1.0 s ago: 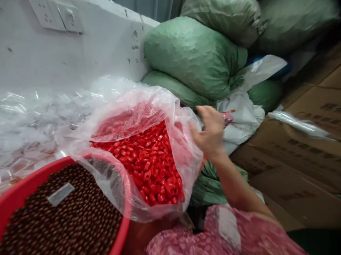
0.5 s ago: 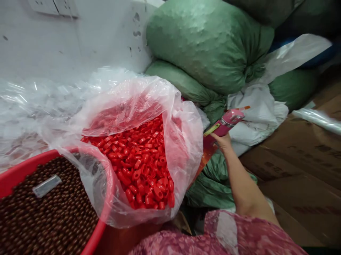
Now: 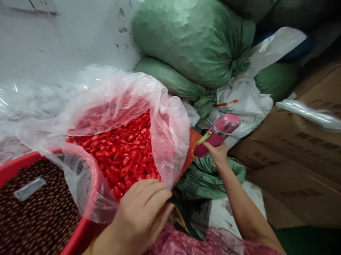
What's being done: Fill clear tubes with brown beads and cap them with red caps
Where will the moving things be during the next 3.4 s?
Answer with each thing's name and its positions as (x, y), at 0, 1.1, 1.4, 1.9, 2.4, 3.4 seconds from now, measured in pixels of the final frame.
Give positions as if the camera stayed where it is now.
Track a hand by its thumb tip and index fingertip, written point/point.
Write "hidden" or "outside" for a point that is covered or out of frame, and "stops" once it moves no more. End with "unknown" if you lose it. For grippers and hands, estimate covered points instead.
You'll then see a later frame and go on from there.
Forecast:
pink steel thermos body: (210, 142) (187, 197) (188, 196) (182, 192) (184, 192) (197, 209)
pink thermos cup lid: (228, 124) (205, 204) (222, 151) (197, 144) stops
white thermos stopper with pink button: hidden hidden (212, 194) (202, 188) (205, 189) (227, 153)
left hand: (165, 206)/(170, 196) (203, 221)/(193, 182) (201, 219)/(193, 184) (196, 212)/(188, 179) (197, 212)/(190, 180) (205, 236)/(196, 187)
right hand: (202, 141)/(210, 137) (202, 231)/(198, 174) (226, 145)/(214, 139) (197, 149)/(196, 141) (194, 144)/(194, 134) (234, 154)/(223, 148)

